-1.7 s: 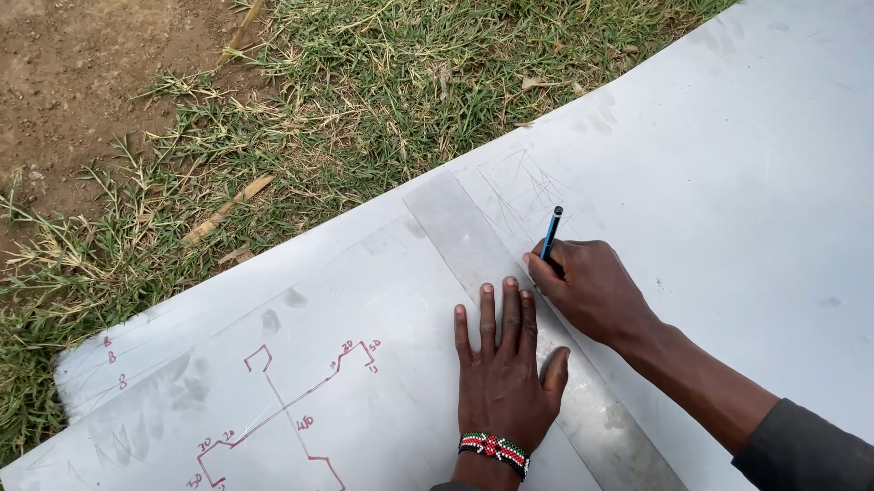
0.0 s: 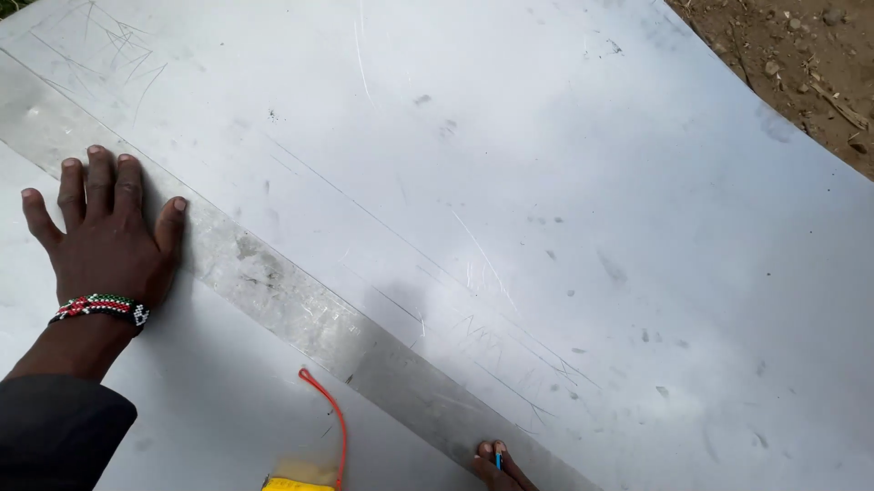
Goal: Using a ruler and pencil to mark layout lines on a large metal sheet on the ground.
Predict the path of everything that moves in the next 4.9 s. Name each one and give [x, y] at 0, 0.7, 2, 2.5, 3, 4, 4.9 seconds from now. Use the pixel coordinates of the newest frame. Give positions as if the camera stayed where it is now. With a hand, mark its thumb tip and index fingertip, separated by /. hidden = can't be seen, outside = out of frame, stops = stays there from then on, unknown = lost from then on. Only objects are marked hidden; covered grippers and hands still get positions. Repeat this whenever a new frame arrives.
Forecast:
blue pencil: [498, 462] [600, 458] [519, 410] [477, 379] [435, 341] outside outside
long metal ruler strip: [335, 334] [335, 334] [335, 334] [335, 334] [335, 334] [332, 340] [324, 355]
left hand: [180, 207]/[130, 164] [488, 433]/[388, 366] [490, 427]/[388, 367] [485, 425]/[388, 366] [488, 421]/[388, 367] [489, 439]/[383, 378] [445, 445]/[369, 385]
right hand: [467, 446]/[460, 426] [565, 446]/[538, 433] [491, 411]/[482, 411] [451, 381]/[449, 390] [418, 351]/[437, 373] outside/[541, 482] outside/[527, 487]

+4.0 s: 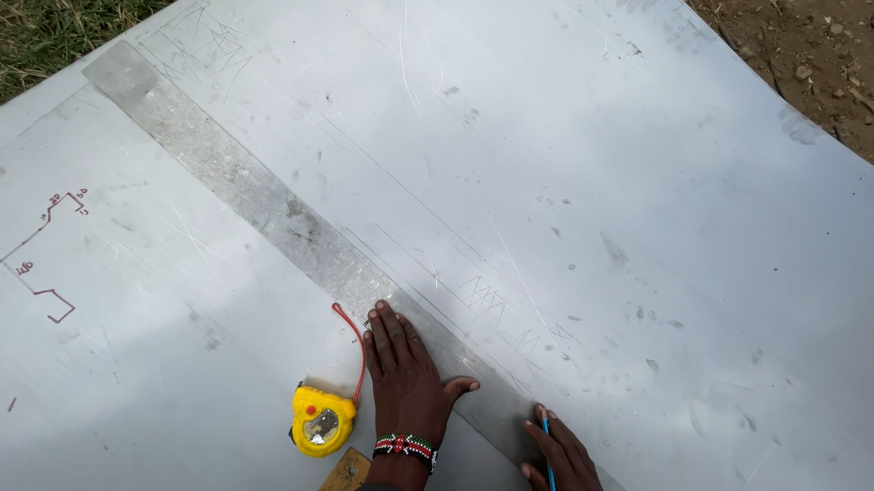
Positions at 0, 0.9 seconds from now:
blue pencil: [548, 450] [524, 466]
left hand: [482, 377]/[395, 311] [442, 373]/[383, 314]
right hand: [526, 456]/[526, 423] [512, 469]/[513, 424]

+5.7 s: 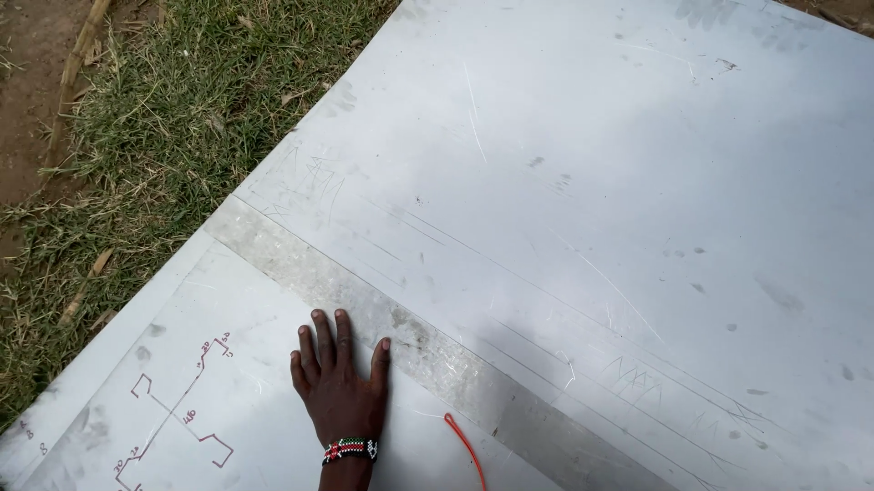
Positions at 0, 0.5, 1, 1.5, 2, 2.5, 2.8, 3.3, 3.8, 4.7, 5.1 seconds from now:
blue pencil: hidden hidden [523, 345] [261, 192] [237, 185] [235, 184] [244, 180] [240, 185] [315, 215] [258, 173] [241, 192]
long metal ruler strip: [457, 375] [454, 370] [380, 314] stops
left hand: [385, 343]/[338, 310] [389, 343]/[337, 310] [388, 344]/[324, 311] [386, 335]/[314, 305] stops

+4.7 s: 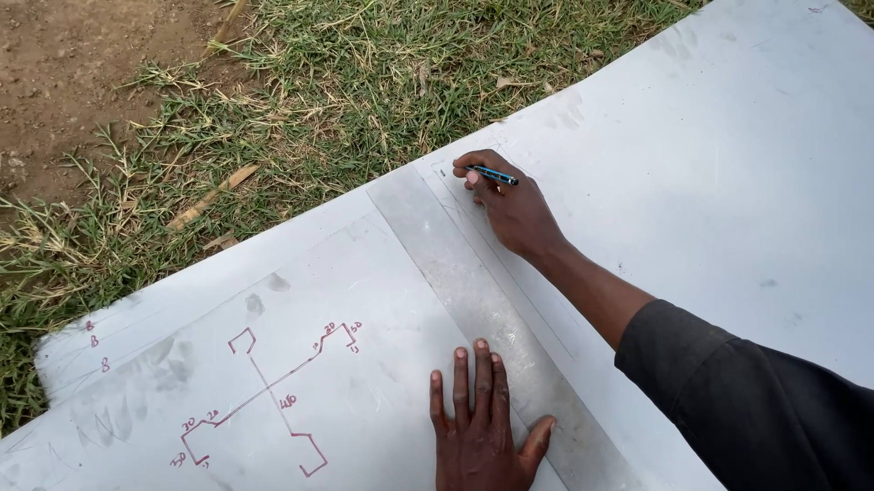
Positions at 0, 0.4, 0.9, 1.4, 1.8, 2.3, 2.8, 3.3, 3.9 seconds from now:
blue pencil: [490, 173] [465, 188] [524, 245] [547, 248] [553, 278] [556, 281] [553, 282] [549, 282] [544, 284]
right hand: [470, 171]/[456, 170] [456, 180]/[439, 178] [507, 239]/[489, 237] [538, 243]/[506, 244] [549, 271]/[553, 280] [569, 264]/[550, 283] [565, 268]/[547, 282] [553, 275]/[539, 281] [546, 283]/[529, 281]

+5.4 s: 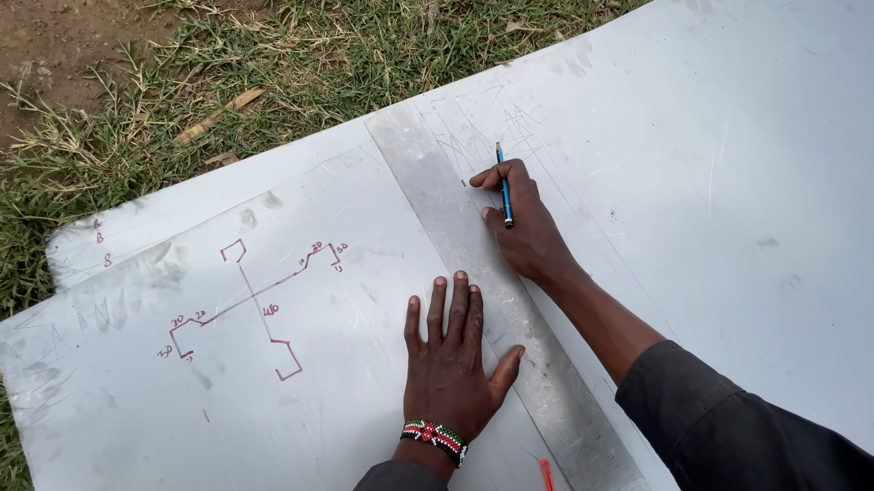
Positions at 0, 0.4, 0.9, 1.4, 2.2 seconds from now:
blue pencil: [504, 184] [502, 184] [523, 182] [542, 230] [536, 241]
right hand: [496, 216]/[489, 192] [494, 213]/[489, 192] [503, 200]/[510, 186] [517, 247]/[526, 240] [517, 252]/[517, 249]

